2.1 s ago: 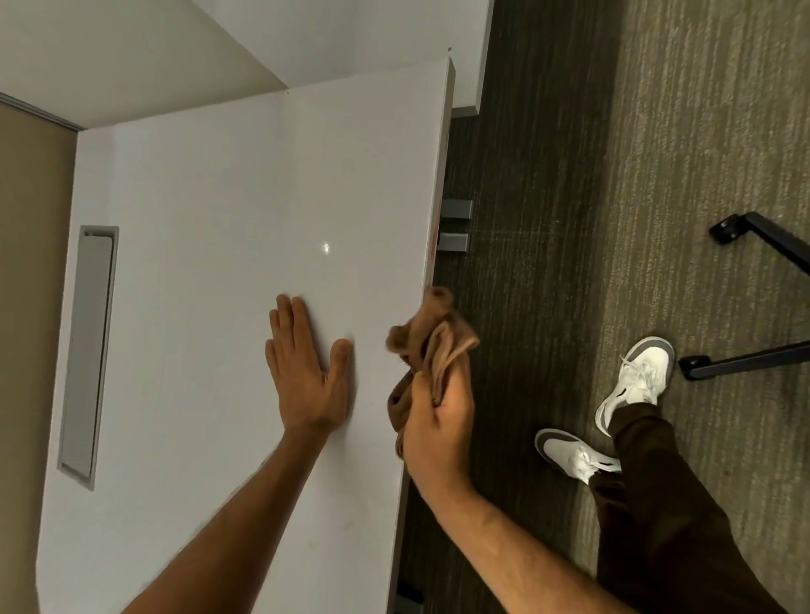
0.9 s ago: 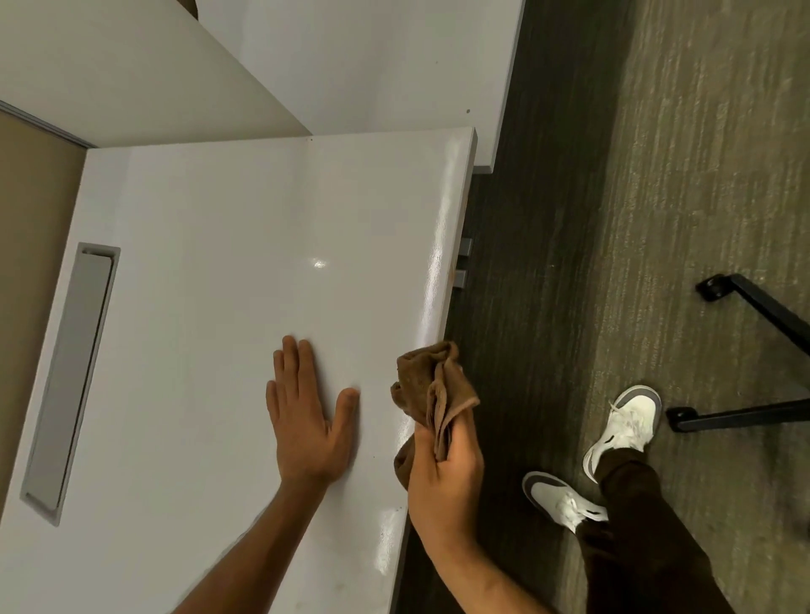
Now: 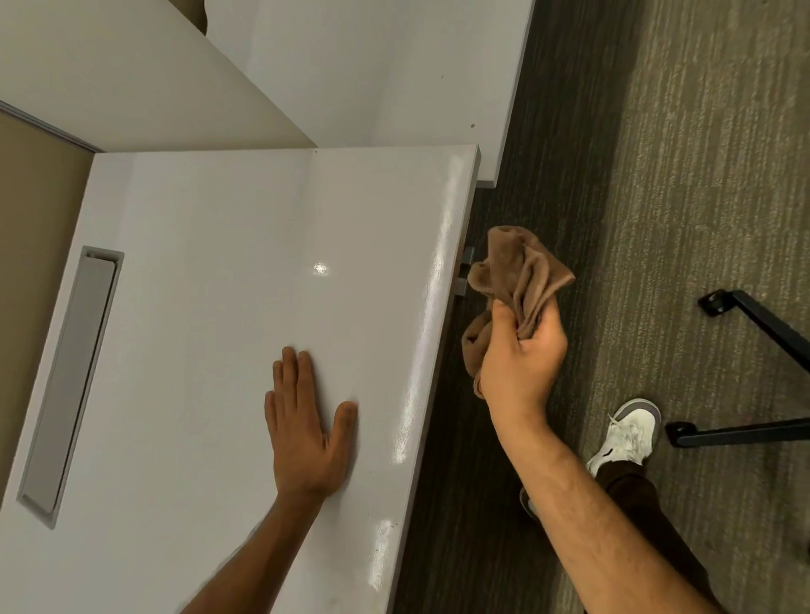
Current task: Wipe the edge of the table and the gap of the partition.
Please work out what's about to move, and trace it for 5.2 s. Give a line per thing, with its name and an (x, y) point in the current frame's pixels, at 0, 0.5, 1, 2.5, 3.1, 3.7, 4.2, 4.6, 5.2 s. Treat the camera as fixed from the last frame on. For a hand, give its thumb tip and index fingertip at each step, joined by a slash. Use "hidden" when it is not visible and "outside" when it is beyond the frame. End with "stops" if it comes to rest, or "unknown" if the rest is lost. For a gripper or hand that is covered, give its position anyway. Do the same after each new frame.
brown rag: (514, 285) (446, 326) (502, 284) (478, 209) (493, 334) (498, 101) (428, 91) (345, 138) (352, 146)
left hand: (342, 399)/(298, 356) (345, 398)/(300, 354) (448, 254)/(418, 195) (447, 216)/(438, 182) (449, 228)/(436, 183) (429, 198)/(375, 172) (389, 159)/(337, 157) (386, 154)/(337, 156) (383, 162)/(335, 156)
right hand: (499, 304)/(515, 271) (427, 350)/(449, 307) (488, 304)/(505, 267) (463, 231)/(475, 192) (489, 338)/(493, 297) (481, 124)/(478, 80) (427, 111)/(413, 83) (366, 140)/(335, 138) (376, 138)/(346, 146)

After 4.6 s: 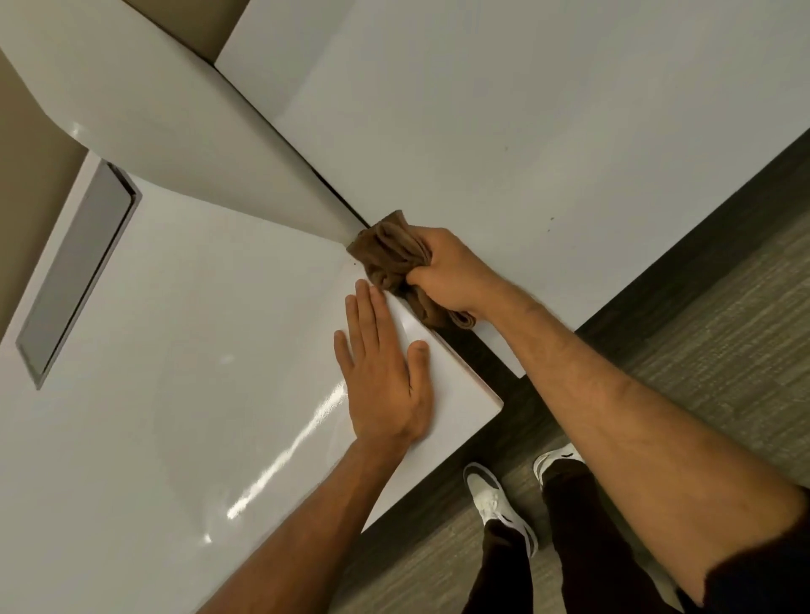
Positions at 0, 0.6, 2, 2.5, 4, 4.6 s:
brown rag: (395, 260) (394, 284) (485, 350) (448, 320) (514, 398) (387, 263)
right hand: (415, 274)/(385, 251) (422, 291)/(388, 278) (492, 365)/(463, 345) (461, 345)/(442, 315) (504, 386)/(488, 355) (385, 250)/(377, 249)

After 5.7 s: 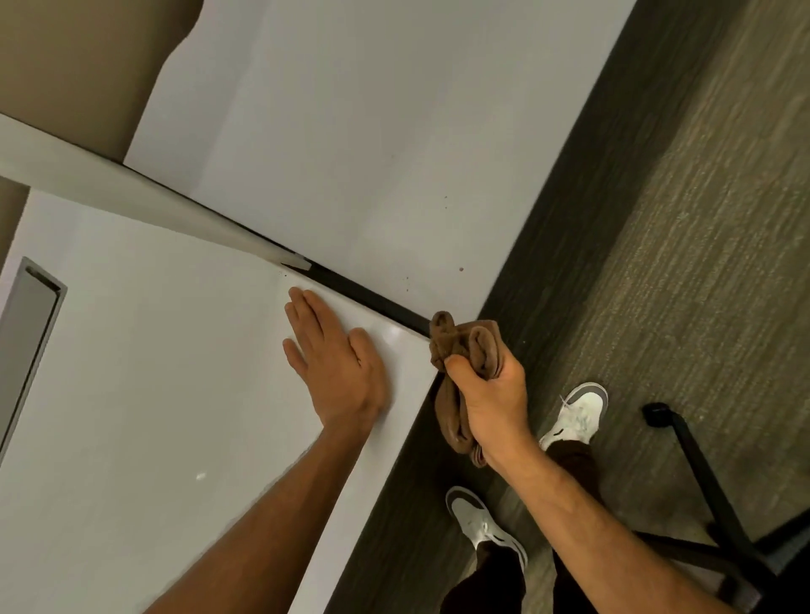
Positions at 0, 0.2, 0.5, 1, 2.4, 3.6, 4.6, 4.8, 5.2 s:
brown rag: (463, 362) (455, 389) (433, 518) (413, 470) (335, 379) (173, 389) (286, 489) (276, 464) outside
left hand: (349, 331)/(302, 294) (344, 335)/(303, 298) (351, 420)/(325, 360) (365, 471)/(358, 406) (221, 505)/(186, 467) (171, 591)/(130, 572) outside outside outside
right hand: (445, 361)/(448, 344) (429, 396)/(448, 371) (429, 499)/(439, 477) (400, 470)/(413, 444) (303, 398)/(331, 341) (181, 419)/(156, 376) (311, 492)/(268, 464) (283, 492)/(258, 442) outside

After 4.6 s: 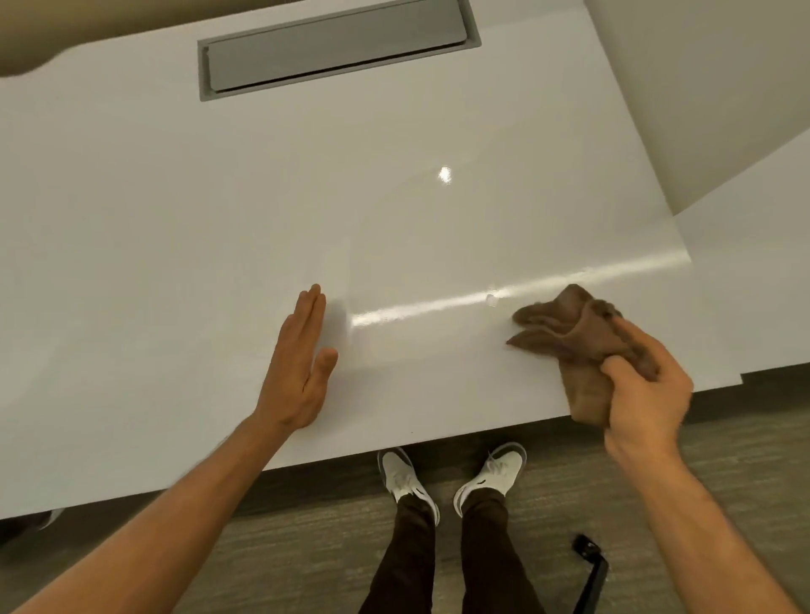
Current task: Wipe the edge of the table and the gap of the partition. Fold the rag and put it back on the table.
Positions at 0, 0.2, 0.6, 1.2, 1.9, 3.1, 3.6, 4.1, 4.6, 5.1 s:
brown rag: (583, 342) (574, 320) (332, 292) (390, 433) (449, 323) (470, 136) (468, 20) (475, 22) (419, 43) (413, 129)
left hand: (326, 346)/(311, 302) (279, 380)/(263, 333) (269, 387)/(242, 339) (286, 389)/(257, 339) (456, 366)/(451, 284) (331, 61)/outside outside outside (433, 96)/(410, 5) (355, 89)/outside
right hand: (598, 361)/(614, 318) (543, 338)/(578, 295) (337, 338)/(321, 292) (435, 443)/(394, 430) (497, 228)/(484, 189) outside outside outside outside/(433, 38) (440, 112)/(409, 67)

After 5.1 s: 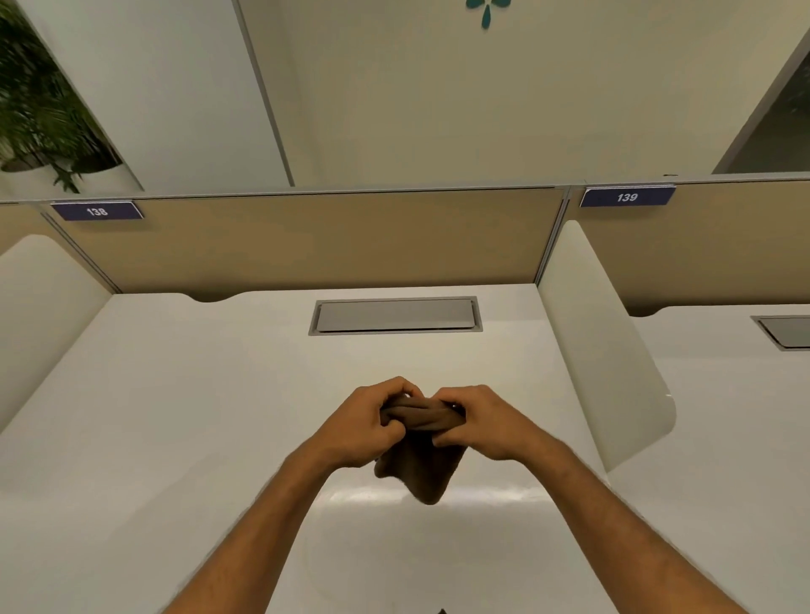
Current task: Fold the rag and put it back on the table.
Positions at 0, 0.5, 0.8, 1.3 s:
brown rag: (421, 443) (477, 425) (455, 440) (458, 449)
left hand: (402, 424)/(423, 402) (452, 415)/(449, 371) (434, 386)/(418, 360) (443, 458)/(428, 386)
right hand: (433, 437)/(424, 416) (489, 388)/(486, 352) (480, 453)/(492, 401) (486, 457)/(482, 416)

